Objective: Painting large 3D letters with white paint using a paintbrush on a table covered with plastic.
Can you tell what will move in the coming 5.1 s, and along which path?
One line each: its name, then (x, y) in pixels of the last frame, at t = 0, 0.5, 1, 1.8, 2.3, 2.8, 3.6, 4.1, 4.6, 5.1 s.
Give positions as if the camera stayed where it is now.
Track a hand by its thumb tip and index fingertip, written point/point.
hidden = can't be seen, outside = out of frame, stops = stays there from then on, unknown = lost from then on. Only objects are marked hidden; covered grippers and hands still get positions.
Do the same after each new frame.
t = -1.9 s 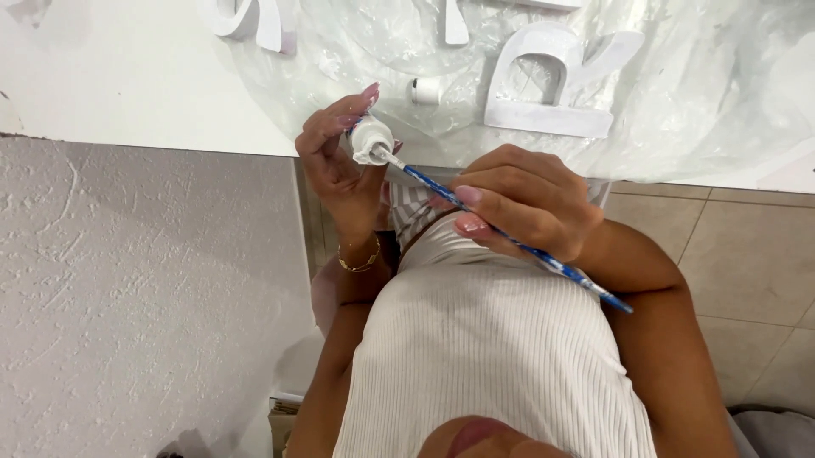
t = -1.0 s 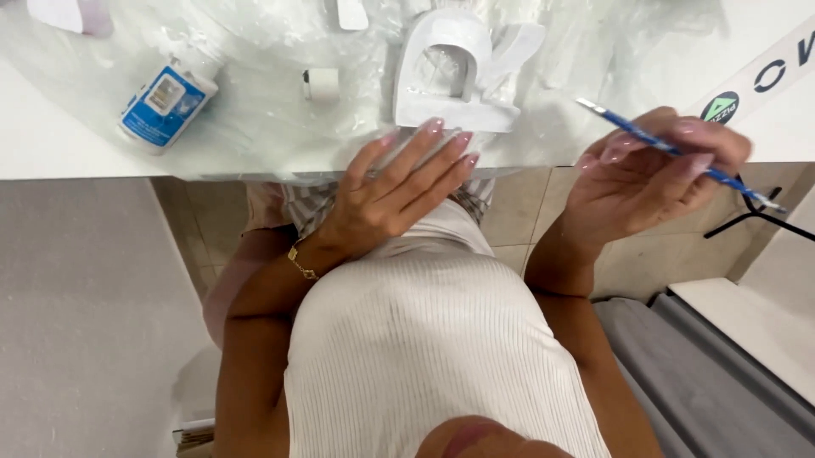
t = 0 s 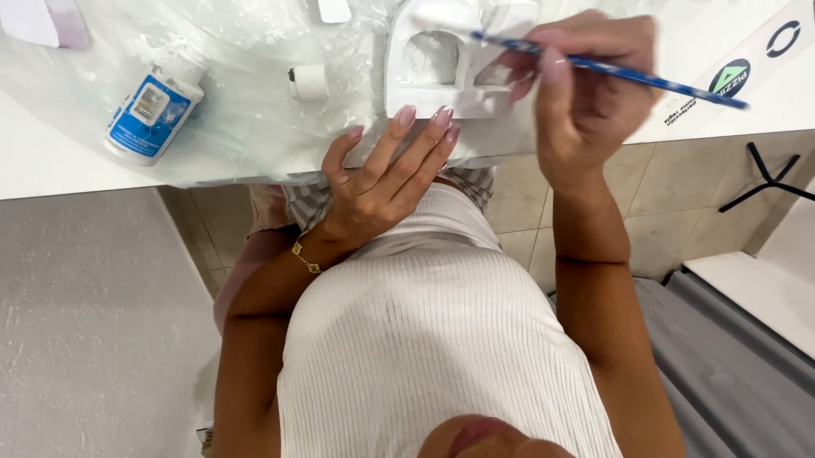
blue-handled paintbrush: (592, 65) (634, 62) (681, 36) (678, 121) (493, 143) (488, 153) (489, 154) (494, 165) (486, 165) (476, 173)
right hand: (561, 46)/(561, 42) (642, 47)/(630, 53) (693, 24)/(680, 31) (675, 107)/(671, 115) (482, 126)/(472, 112) (490, 137)/(476, 129) (500, 130)/(476, 131) (479, 161)/(476, 130) (469, 156)/(468, 121) (470, 151)/(467, 133)

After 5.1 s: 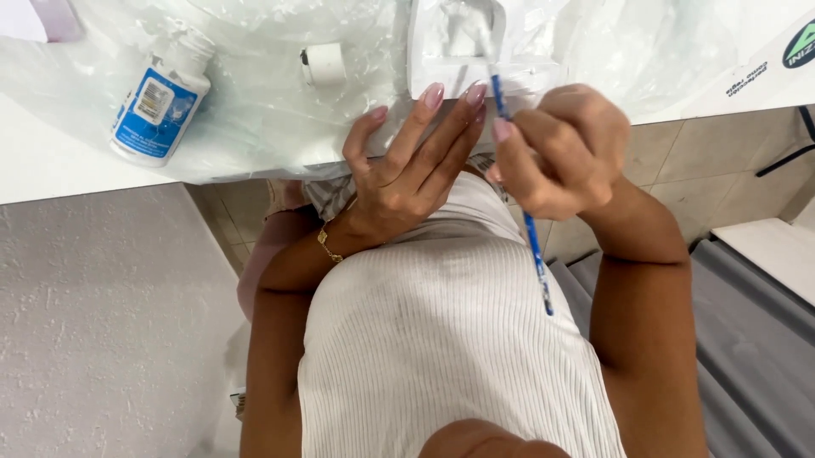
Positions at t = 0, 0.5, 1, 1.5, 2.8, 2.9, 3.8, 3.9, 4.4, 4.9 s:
blue-handled paintbrush: (513, 163) (512, 144) (516, 142) (516, 146) (518, 143) (506, 150) (502, 144) (511, 143) (501, 153) (538, 167)
left hand: (475, 110)/(482, 111) (473, 116)/(481, 112) (478, 117)/(482, 112) (472, 123)/(485, 108) (468, 122)/(481, 109) (470, 129)/(483, 112) (470, 133)/(481, 108) (469, 130)/(480, 111) (474, 133)/(485, 109) (471, 115)/(479, 113)
right hand: (506, 138)/(504, 118) (493, 137)/(493, 104) (487, 119)/(491, 98) (490, 113)/(491, 103) (486, 114)/(491, 98) (488, 128)/(490, 107) (487, 121)/(485, 99) (496, 116)/(491, 100) (484, 133)/(489, 109) (513, 148)/(513, 114)

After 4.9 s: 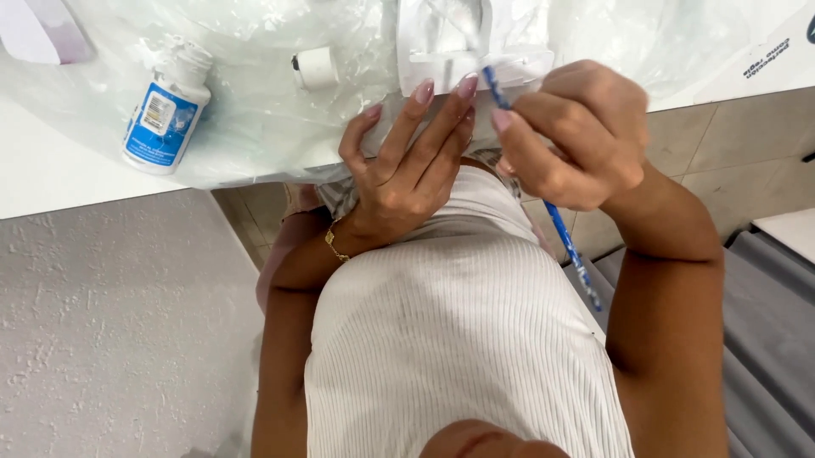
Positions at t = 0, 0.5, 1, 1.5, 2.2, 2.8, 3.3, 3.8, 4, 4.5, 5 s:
blue-handled paintbrush: (525, 165) (506, 143) (516, 136) (692, 141) (647, 165) (497, 158) (490, 148) (484, 136) (487, 138) (500, 159) (495, 149)
left hand: (464, 114)/(472, 112) (461, 123)/(471, 115) (465, 111)/(469, 118) (464, 106)/(471, 118) (464, 100)/(472, 113) (465, 128)/(472, 91) (460, 131)/(466, 94) stops
right hand: (498, 147)/(499, 113) (474, 112)/(476, 91) (485, 119)/(488, 91) (696, 132)/(646, 110) (624, 163)/(597, 138) (526, 130)/(485, 113) (529, 114)/(481, 108) (523, 113)/(476, 109) (528, 114)/(479, 107) (532, 118)/(488, 113) (534, 132)/(486, 122)

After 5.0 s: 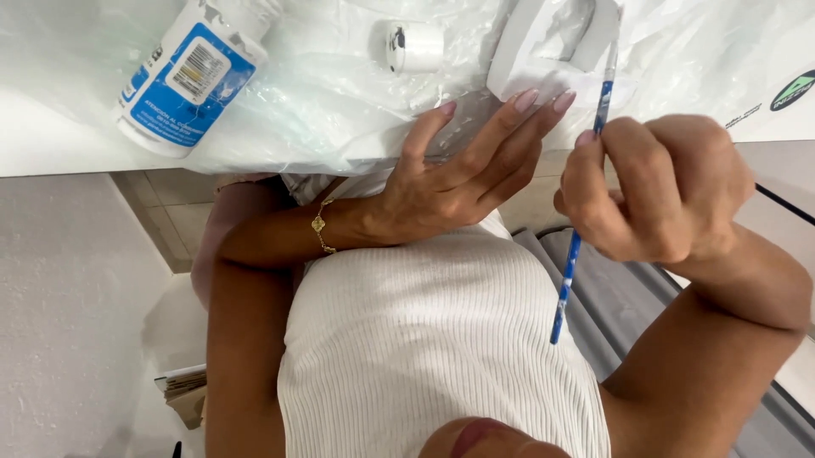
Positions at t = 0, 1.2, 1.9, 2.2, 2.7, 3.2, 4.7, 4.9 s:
blue-handled paintbrush: (590, 181) (771, 128) (813, 161) (751, 182) (740, 215) (772, 181) (762, 174) (757, 190)
left hand: (537, 147)/(548, 110) (532, 127)/(541, 123) (542, 114)/(550, 129) (547, 143)/(536, 155) (542, 137)/(539, 148) (542, 137)/(535, 148) (527, 140)/(528, 146) (528, 143)/(529, 145)
right hand: (637, 173)/(586, 151) (788, 148)/(789, 126) outside/(811, 147) (723, 154)/(695, 139) (718, 170)/(700, 164) (755, 155)/(740, 147) (761, 150)/(720, 135) (739, 162)/(711, 147)

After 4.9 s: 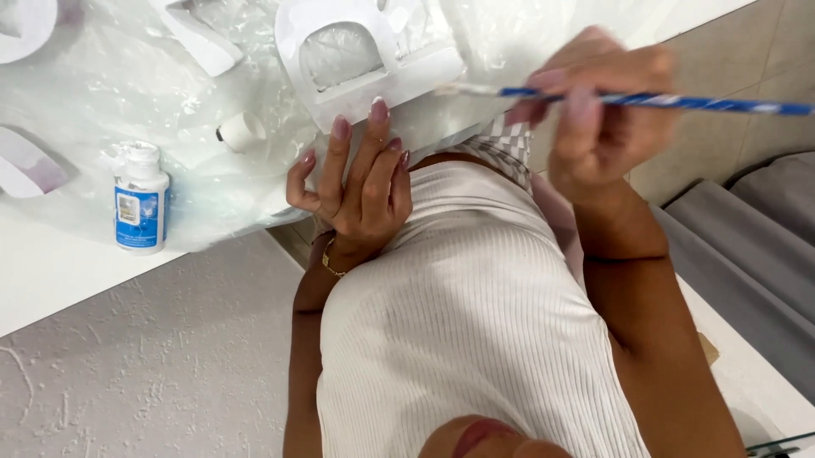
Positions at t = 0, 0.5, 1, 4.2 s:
blue-handled paintbrush: (627, 99) (619, 113) (600, 109) hidden
left hand: (386, 150)/(395, 150) (385, 148)/(396, 153) (386, 148)/(394, 152) (405, 140)/(402, 138)
right hand: (579, 80)/(540, 79) (548, 86)/(527, 85) (537, 80)/(517, 76) unknown

